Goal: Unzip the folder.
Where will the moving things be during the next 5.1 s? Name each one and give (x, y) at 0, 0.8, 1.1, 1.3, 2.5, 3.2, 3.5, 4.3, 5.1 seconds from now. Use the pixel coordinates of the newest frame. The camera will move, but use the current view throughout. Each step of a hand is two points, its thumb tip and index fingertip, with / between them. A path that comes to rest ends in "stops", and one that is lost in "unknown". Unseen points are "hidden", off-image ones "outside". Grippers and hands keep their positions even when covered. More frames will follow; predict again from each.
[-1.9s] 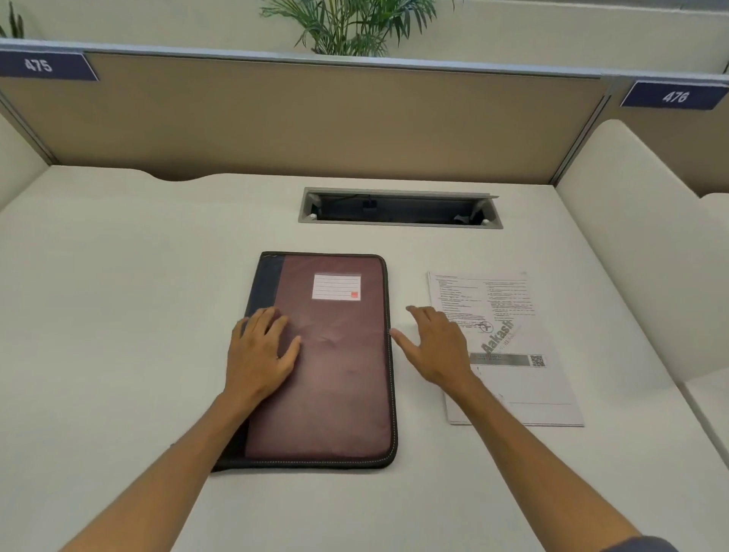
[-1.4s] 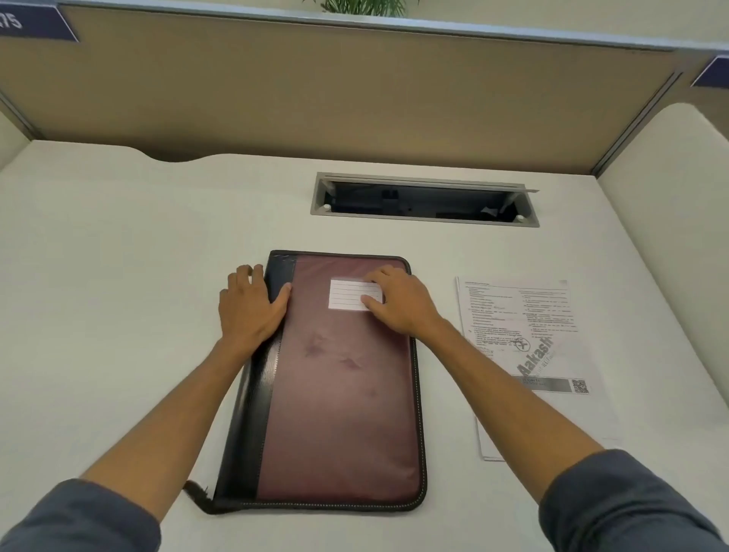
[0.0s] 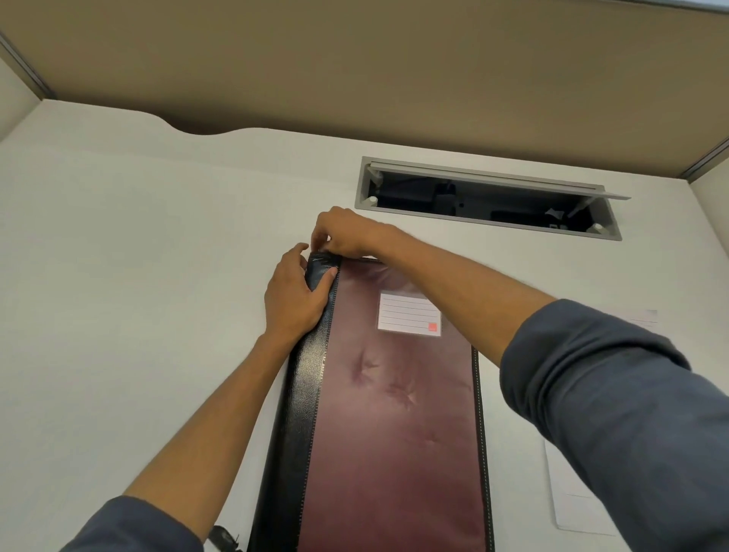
maroon zip folder: (382, 410) (379, 404) (379, 405) (375, 404) (382, 404) (381, 406) (383, 407) (389, 412) (390, 422)
left hand: (331, 268)/(302, 243) (328, 267)/(321, 251) (327, 268)/(319, 251) (328, 267)/(319, 253) (447, 268)/(445, 271) (451, 277)/(443, 258) (475, 392)/(482, 357) (474, 393)/(480, 356) (470, 505)/(487, 510)
right hand: (325, 248)/(316, 251) (388, 249)/(387, 259) (428, 254)/(422, 262) (457, 258)/(450, 262) (489, 319)/(483, 324) (495, 454)/(492, 449) (498, 437)/(490, 429) outside outside

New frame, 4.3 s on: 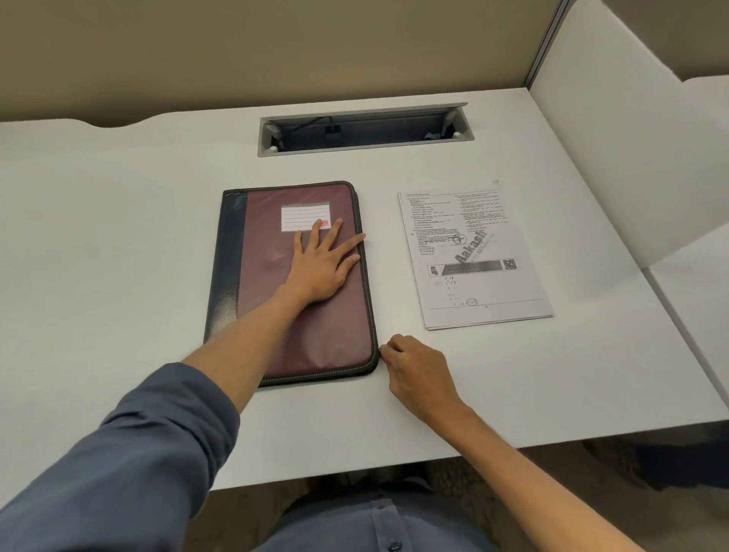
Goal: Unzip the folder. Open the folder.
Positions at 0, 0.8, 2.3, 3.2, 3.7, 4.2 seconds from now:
maroon zip folder: (292, 279) (294, 282) (295, 280) (295, 279) (251, 290) (194, 298)
left hand: (355, 255)/(360, 232) (358, 324)/(374, 327) (359, 319)/(377, 320) (248, 299)/(231, 274) (267, 196)/(237, 179) (61, 192)/(68, 158)
right hand: (404, 373)/(395, 371) (377, 380)/(379, 385) (201, 413)/(217, 405) (360, 311)/(371, 300) (224, 264)/(236, 233) (246, 344)/(268, 300)

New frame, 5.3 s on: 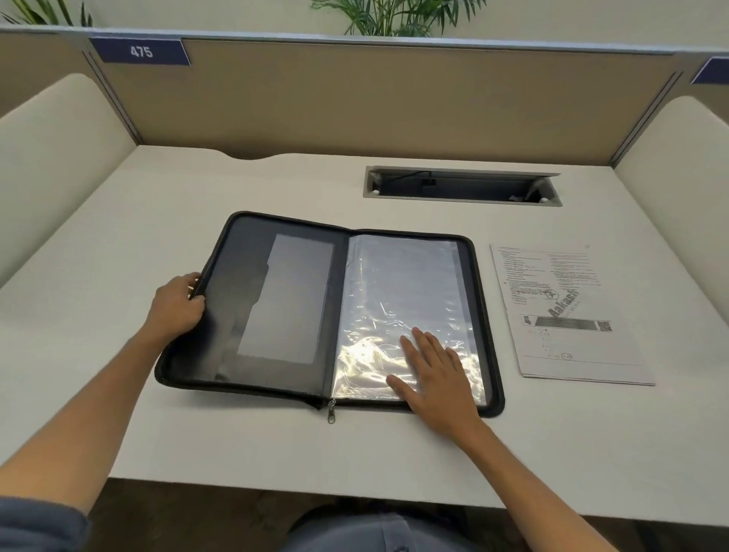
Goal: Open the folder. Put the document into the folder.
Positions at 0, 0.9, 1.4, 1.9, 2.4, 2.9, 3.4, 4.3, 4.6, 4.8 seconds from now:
printed paper document: (565, 311) (565, 311) (565, 311) (566, 311) (563, 310) (563, 307) (597, 245) (601, 246) (562, 253) (535, 258)
left hand: (199, 302)/(204, 284) (367, 294)/(363, 280) (539, 346)/(524, 309) (539, 352)/(522, 320) (537, 352)/(522, 320) (536, 350)/(516, 309) (555, 251)/(550, 243) (557, 236)/(564, 230) (523, 246)/(527, 238) (501, 251)/(502, 243)
right hand: (393, 376)/(404, 336) (545, 346)/(548, 330) (610, 331)/(638, 330) (604, 320)/(627, 321) (602, 306)/(620, 307) (608, 310)/(605, 302) (659, 266)/(657, 255) (647, 257)/(639, 248) (615, 252)/(604, 246) (580, 254)/(570, 245)

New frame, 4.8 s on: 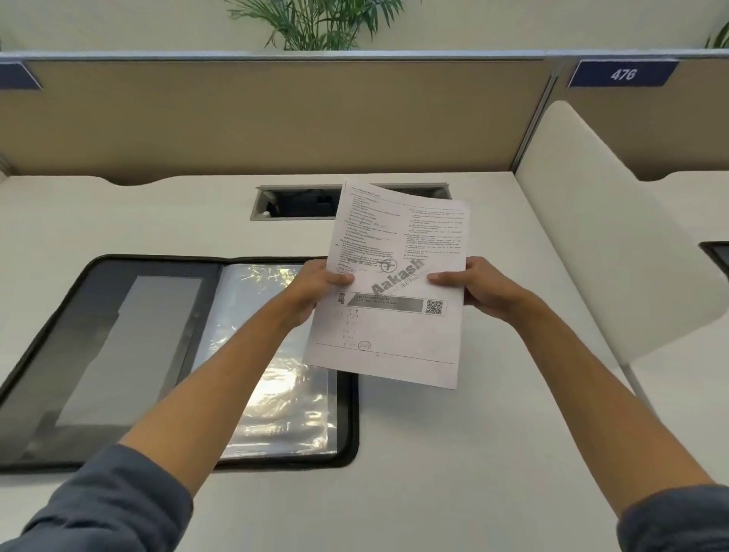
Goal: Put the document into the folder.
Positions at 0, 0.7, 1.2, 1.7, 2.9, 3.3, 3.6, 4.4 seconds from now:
printed paper document: (392, 285) (384, 255) (381, 241) (357, 198) (301, 155) (285, 192) (289, 201) (284, 199)
left hand: (354, 279)/(359, 270) (274, 282)/(259, 266) (268, 275)/(262, 270) (262, 267)/(262, 265) (271, 254)/(275, 263) (270, 252)/(275, 260) (261, 260)/(270, 263) (228, 256)/(231, 260)
right hand: (429, 279)/(422, 269) (414, 257)/(410, 245) (409, 244)/(405, 232) (381, 210)/(379, 195) (317, 172)/(321, 168) (307, 196)/(308, 188) (311, 204)/(311, 194) (310, 208)/(307, 195)

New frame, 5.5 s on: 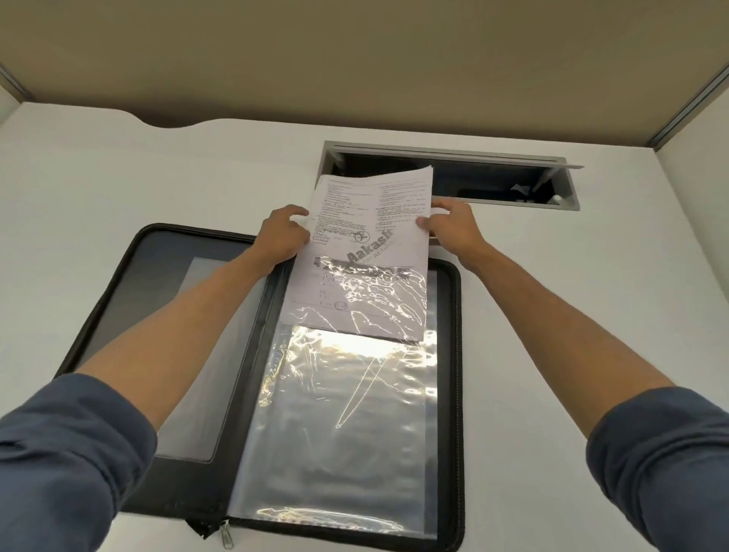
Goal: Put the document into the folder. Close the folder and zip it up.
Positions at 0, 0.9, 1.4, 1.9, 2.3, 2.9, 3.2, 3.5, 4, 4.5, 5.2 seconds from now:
maroon zip folder: (262, 373) (262, 373) (262, 373) (262, 373) (262, 373) (262, 373) (262, 373) (262, 373) (262, 373) (262, 373) (291, 360)
printed paper document: (362, 253) (356, 298) (348, 336) (347, 353) (342, 375) (335, 412) (331, 418) (354, 454) stops
left hand: (305, 235)/(307, 215) (316, 228)/(325, 207) (320, 227)/(319, 227) (310, 237)/(313, 236) (298, 243)/(309, 245) (328, 288)/(326, 266) (326, 293)/(321, 270) (313, 296)/(301, 254) (302, 392)/(286, 333) (330, 356)/(311, 304) (121, 316)/(100, 337)
right hand: (417, 215)/(420, 204) (410, 225)/(413, 211) (409, 240)/(407, 240) (410, 247)/(402, 248) (405, 261)/(401, 260) (387, 288)/(399, 285) (386, 290)/(399, 290) (389, 297)/(405, 262) (368, 401)/(402, 345) (400, 372)/(431, 321) (314, 382)/(329, 333)

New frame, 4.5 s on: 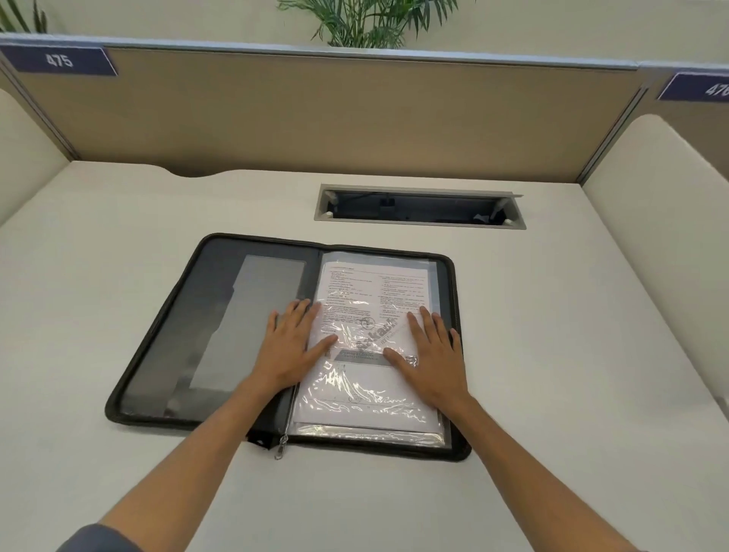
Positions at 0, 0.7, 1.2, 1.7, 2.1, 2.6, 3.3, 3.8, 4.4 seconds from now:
maroon zip folder: (301, 339) (300, 342) (280, 360) (354, 388) (387, 358) (384, 359) (373, 368) (369, 375) (381, 372)
left hand: (332, 336)/(315, 301) (164, 310)/(144, 328) (189, 253)/(194, 242) (356, 268)/(361, 277) (323, 360)/(318, 359) (274, 408)/(290, 404) (271, 451)/(272, 445) (268, 451)/(269, 451) (271, 441)/(270, 447)
right hand: (389, 347)/(413, 310) (323, 339)/(333, 306) (247, 305)/(266, 272) (351, 330)/(362, 284) (468, 382)/(466, 351) (428, 421)/(462, 384) (300, 466)/(311, 456) (276, 457)/(285, 461) (349, 461)/(356, 485)

